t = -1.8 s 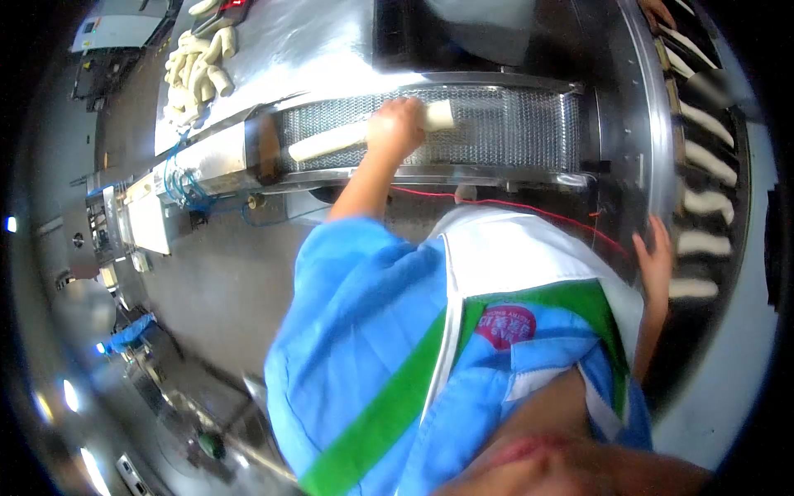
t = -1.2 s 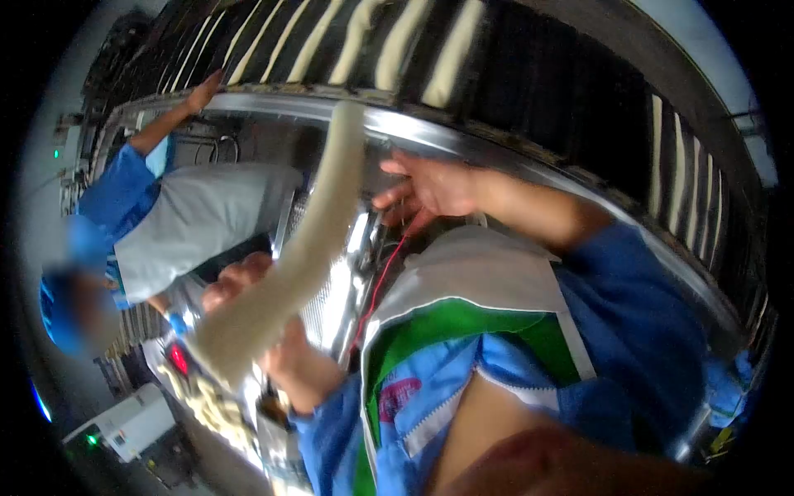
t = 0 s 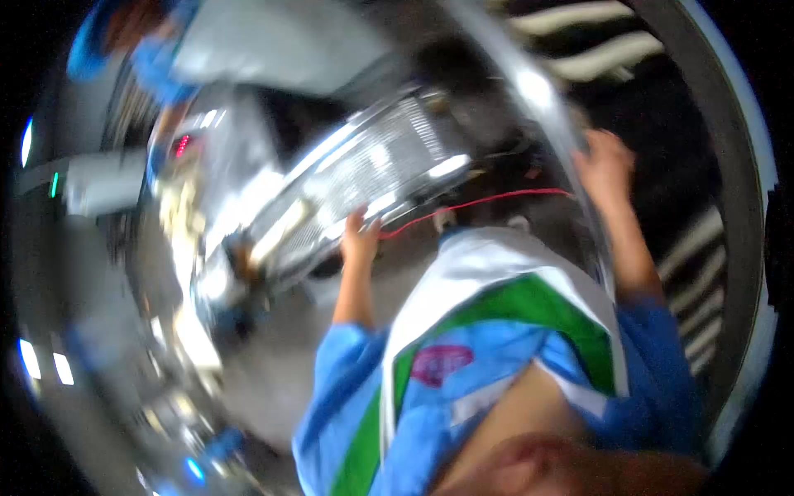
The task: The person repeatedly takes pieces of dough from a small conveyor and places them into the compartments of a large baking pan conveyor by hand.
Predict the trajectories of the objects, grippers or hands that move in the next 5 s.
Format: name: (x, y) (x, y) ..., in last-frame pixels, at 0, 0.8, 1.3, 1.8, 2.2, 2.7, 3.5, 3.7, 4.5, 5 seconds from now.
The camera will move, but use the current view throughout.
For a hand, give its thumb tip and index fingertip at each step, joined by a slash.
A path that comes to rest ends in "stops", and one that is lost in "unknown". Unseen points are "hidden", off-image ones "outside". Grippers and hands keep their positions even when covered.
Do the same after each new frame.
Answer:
long pale dough roll: (280, 231) (289, 214) (297, 103) (642, 28) (647, 53) (638, 74) (566, 35) (553, 20) outside outside
left hand: (377, 221)/(364, 212) (321, 196)/(320, 189) (296, 120)/(267, 96) (560, 34)/(560, 10) (596, 64)/(598, 52) (584, 89)/(580, 81) (346, 300)/(343, 304) (347, 297)/(344, 302) (271, 253)/(264, 240) (257, 244)/(240, 235)
right hand: (581, 152)/(592, 131) (523, 68)/(537, 47) (540, 85)/(554, 62) (569, 110)/(580, 81) (567, 117)/(574, 90) (564, 137)/(574, 107) (540, 48)/(527, 36) (526, 28)/(520, 10) (510, 78)/(527, 58) (501, 96)/(524, 75)

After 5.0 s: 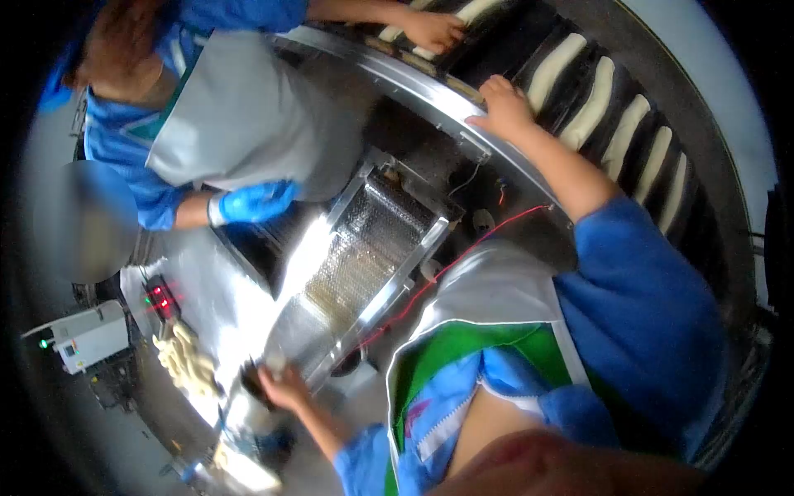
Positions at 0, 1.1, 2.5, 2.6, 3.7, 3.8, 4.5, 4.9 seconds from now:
long pale dough roll: (275, 366) outside outside outside hidden hidden hidden hidden
long pale dough roll: hidden hidden hidden hidden (267, 373) (267, 373) (283, 356) (316, 360)
left hand: (284, 364)/(262, 361) (472, 104)/(468, 90) (347, 248)/(338, 239) (347, 244)/(340, 235) (324, 321)/(314, 319) (325, 322)/(313, 321) (307, 333)/(291, 322) (333, 312)/(307, 310)
right hand: (472, 119)/(484, 91) (488, 113)/(485, 94) (646, 160)/(659, 146) (653, 174)/(668, 162) (588, 118)/(601, 104) (585, 117)/(597, 102) (597, 128)/(606, 110) (626, 135)/(639, 123)

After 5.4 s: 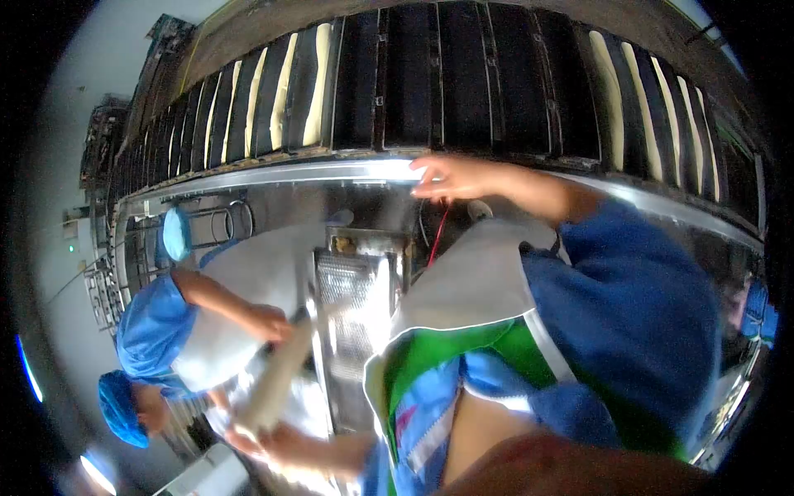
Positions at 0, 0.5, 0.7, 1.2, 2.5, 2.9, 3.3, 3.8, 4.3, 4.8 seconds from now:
long pale dough roll: (279, 372) (420, 84) (410, 96) (395, 83) (416, 89) stops
long pale dough roll: hidden hidden hidden hidden hidden (305, 362) (472, 138) (482, 78) (347, 156) (347, 156)
left hand: (234, 428)/(224, 414) (398, 180)/(395, 165) (384, 173)/(380, 157) (364, 315)/(357, 310) (327, 417)/(314, 419) (286, 465)/(231, 457) (440, 221)/(435, 187) (420, 218)/(414, 195) (376, 365)/(364, 365) (377, 424)/(369, 430)
right hand: (417, 194)/(408, 168) (399, 43)/(410, 44) (394, 54)/(415, 35) (396, 126)/(397, 114) (439, 196)/(427, 172) (387, 281)/(337, 238) (476, 69)/(471, 36) (490, 112)/(473, 105) (467, 147)/(465, 121) (440, 159)/(445, 125)

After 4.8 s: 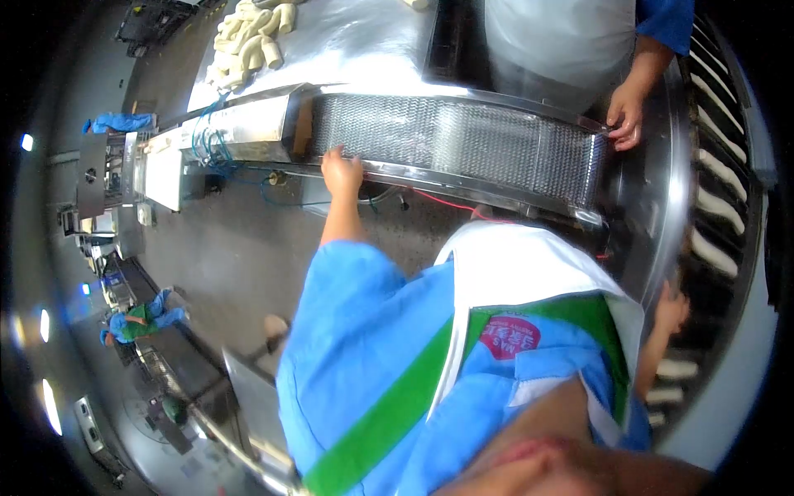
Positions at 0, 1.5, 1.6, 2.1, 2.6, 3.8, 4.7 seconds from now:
long pale dough roll: hidden (311, 132) (316, 136) (506, 141) (723, 268) (739, 217) (739, 217)
left hand: (355, 158)/(341, 147) (345, 130)/(339, 112) (347, 128)/(341, 112) (432, 62)/(370, 23) (725, 277)/(741, 263) (548, 179)/(543, 168) (517, 160)/(517, 147)
right hand: (666, 283)/(681, 292) (657, 233)/(679, 234) (656, 238)/(677, 239) (655, 251)/(674, 249) (674, 261)/(681, 252) (681, 355)/(690, 355) (663, 350)/(670, 358)

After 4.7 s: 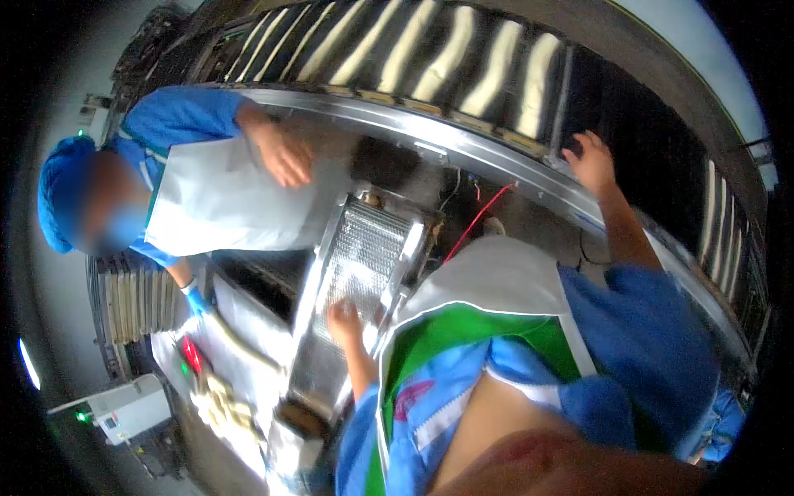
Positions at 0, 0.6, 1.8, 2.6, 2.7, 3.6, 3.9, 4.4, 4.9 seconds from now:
long pale dough roll: hidden hidden (303, 411) (281, 403) (278, 370) (518, 57) (519, 64) (494, 81) (494, 81)
left hand: (351, 305)/(343, 301) (356, 325)/(346, 321) (310, 387)/(299, 386) (255, 397)/(245, 400) (237, 391)/(220, 392) (491, 121)/(489, 104) (501, 131)/(499, 117) (453, 163)/(452, 142) (353, 364)/(339, 363)
right hand: (568, 149)/(581, 132) (529, 148)/(531, 126) (498, 172)/(497, 147) (540, 166)/(547, 150) (529, 166)/(539, 154) (541, 148)/(550, 141) (538, 39)/(554, 32) (513, 84)/(512, 75) (517, 167)/(530, 146)

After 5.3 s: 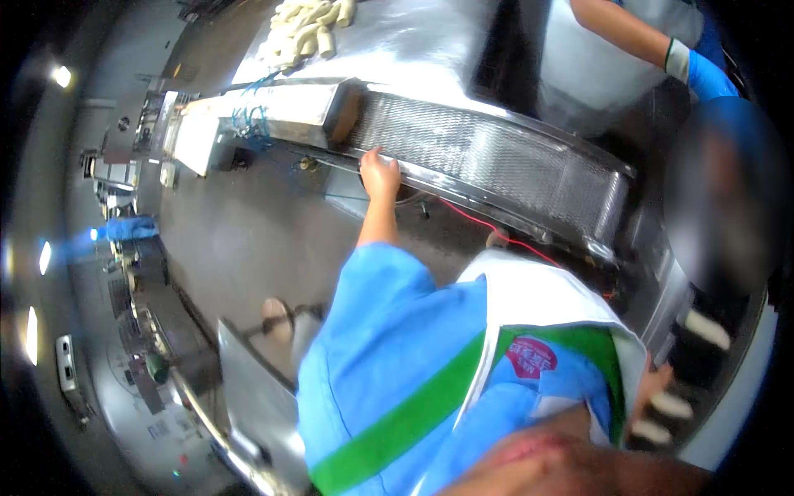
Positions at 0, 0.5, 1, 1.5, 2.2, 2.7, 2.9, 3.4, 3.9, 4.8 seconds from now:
long pale dough roll: hidden hidden (363, 115) (371, 118) (495, 95) (758, 231) (721, 268) (721, 268) (730, 274) (726, 286)
left hand: (393, 161)/(380, 148) (371, 153)/(357, 139) (382, 141)/(369, 122) (390, 130)/(400, 110) (475, 47)/(464, 30) (763, 228)/(766, 207) (712, 246)/(724, 234) (664, 202)/(672, 192) (714, 254)/(719, 253) (554, 182)/(566, 167)
right hand: (650, 355)/(665, 365) (648, 358)/(657, 371) (641, 374)/(650, 386) (642, 368)/(655, 380) (644, 351)/(657, 364) (645, 355)/(655, 360) (645, 358)/(655, 360) (653, 344)/(663, 350) (649, 335)/(659, 344) (643, 334)/(652, 342)

